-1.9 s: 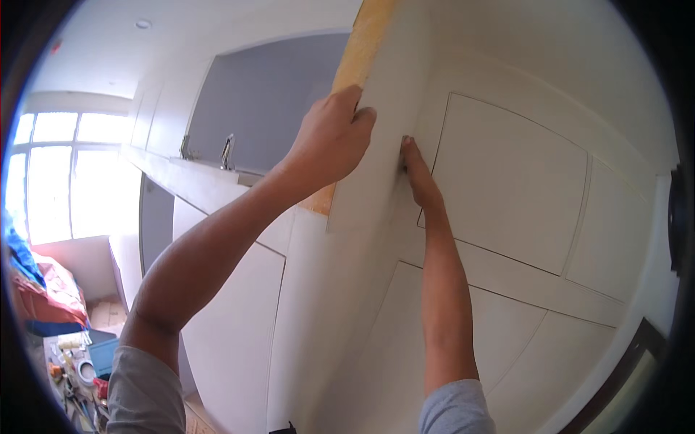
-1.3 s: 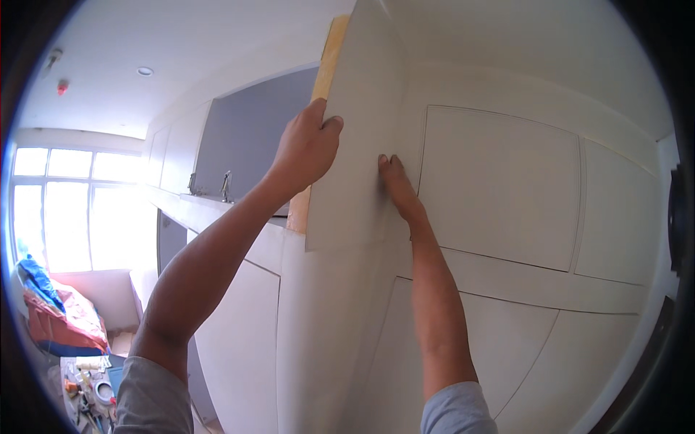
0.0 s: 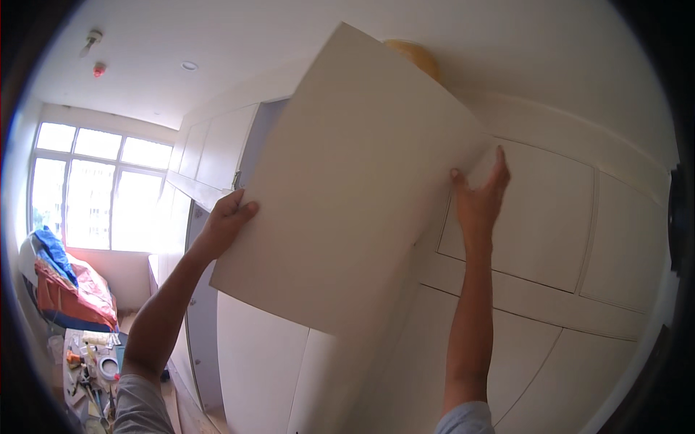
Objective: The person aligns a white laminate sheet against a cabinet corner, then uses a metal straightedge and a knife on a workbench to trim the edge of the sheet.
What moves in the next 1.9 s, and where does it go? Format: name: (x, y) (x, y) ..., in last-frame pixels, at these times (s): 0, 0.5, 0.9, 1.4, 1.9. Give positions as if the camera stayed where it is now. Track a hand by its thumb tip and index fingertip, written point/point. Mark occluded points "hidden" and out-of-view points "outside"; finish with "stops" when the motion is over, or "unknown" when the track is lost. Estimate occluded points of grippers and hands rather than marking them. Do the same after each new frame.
white laminate sheet: (350, 182) (316, 263) (304, 284) (360, 193) (392, 169)
left hand: (257, 199)/(264, 198) (286, 214)/(279, 218) (281, 215)/(282, 187) (293, 209)/(271, 174) (382, 106)/(381, 79)
right hand: (454, 167)/(494, 148) (376, 186)/(369, 148) (379, 213)/(392, 221) (448, 222)/(441, 235) (431, 206)/(435, 196)

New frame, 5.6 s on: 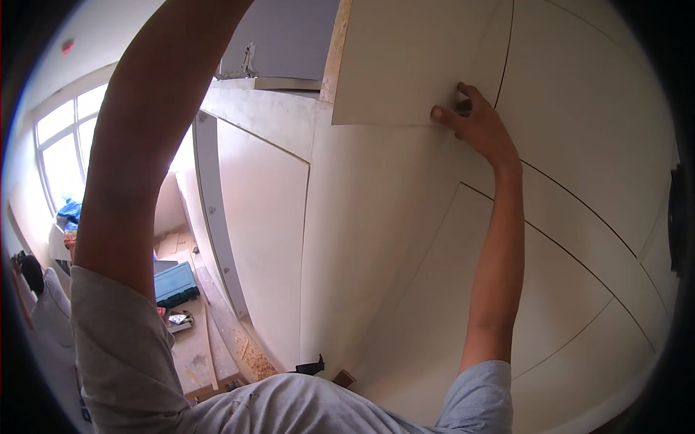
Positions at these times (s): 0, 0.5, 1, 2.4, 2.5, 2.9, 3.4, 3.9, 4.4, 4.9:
white laminate sheet: (413, 54) (382, 48) (385, 42) outside outside outside outside outside (416, 2) (397, 10)
right hand: (430, 110)/(464, 87) (422, 103)/(457, 83) (422, 102)/(458, 86) (418, 115)/(454, 80) (421, 109)/(454, 81) (428, 107)/(451, 89) (430, 93)/(453, 78) (449, 21)/(458, 20) outside outside

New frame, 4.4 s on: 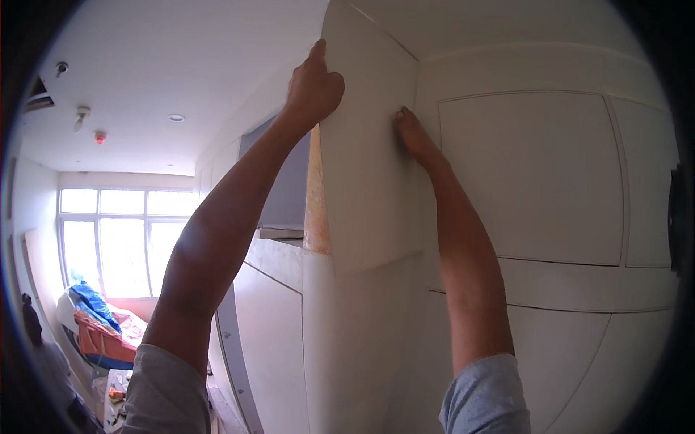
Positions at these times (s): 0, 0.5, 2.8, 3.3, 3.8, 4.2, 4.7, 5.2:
white laminate sheet: (371, 146) (360, 157) (359, 204) (346, 204) (335, 193) (309, 170) (336, 185) (338, 183)
left hand: (330, 76)/(315, 41) (326, 88)/(315, 71) unknown
right hand: (392, 112)/(400, 106) (396, 131)/(412, 117) (413, 222)/(421, 200) (412, 243)/(411, 219) (422, 227)/(412, 218) (381, 284)/(392, 257) (370, 259)/(398, 244) (369, 256)/(400, 240)

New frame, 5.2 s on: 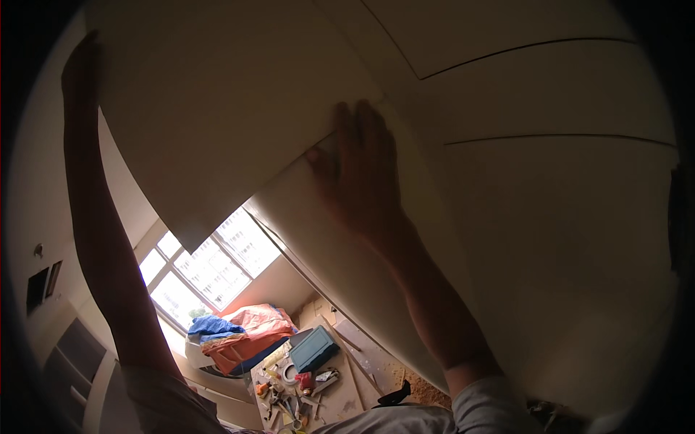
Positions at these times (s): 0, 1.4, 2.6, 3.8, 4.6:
white laminate sheet: (228, 103) (214, 79) (240, 62) (270, 90) (265, 92)
left hand: (92, 42)/(94, 29) (117, 41)/(107, 37) outside unknown
right hand: (311, 153)/(345, 104) (315, 148)/(357, 86) (336, 142)/(364, 88) (351, 187)/(363, 123) (358, 165)/(370, 111)

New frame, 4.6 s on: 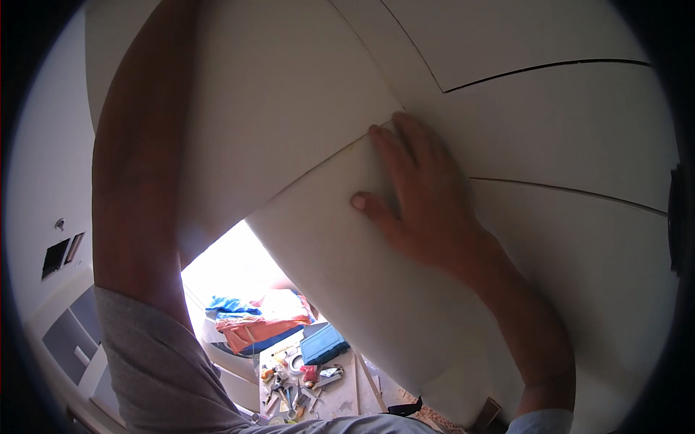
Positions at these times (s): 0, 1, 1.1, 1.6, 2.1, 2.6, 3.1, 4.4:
white laminate sheet: (261, 103) (223, 86) (234, 68) (214, 57) (222, 57) (247, 50) (262, 50) (246, 61)
right hand: (366, 191)/(386, 127) (362, 197)/(370, 121) (377, 190)/(389, 118) (377, 188)/(390, 118) (378, 186)/(390, 116) (373, 186)/(382, 118) unknown

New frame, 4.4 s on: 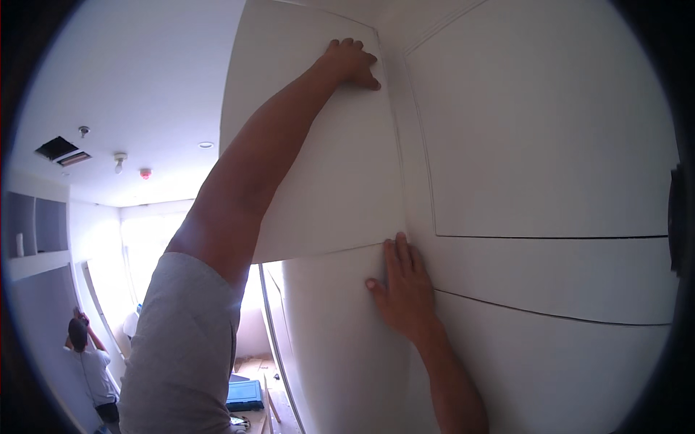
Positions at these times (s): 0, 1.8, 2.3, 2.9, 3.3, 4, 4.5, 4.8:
white laminate sheet: (320, 146) hidden (146, 412) (135, 428) outside outside outside outside
long wooden strip: hidden outside outside outside outside outside (258, 425) (233, 398)
right hand: (372, 279)/(393, 241) (365, 305)/(355, 296) outside outside outside outside (263, 432)/(267, 425) (240, 410)/(244, 410)

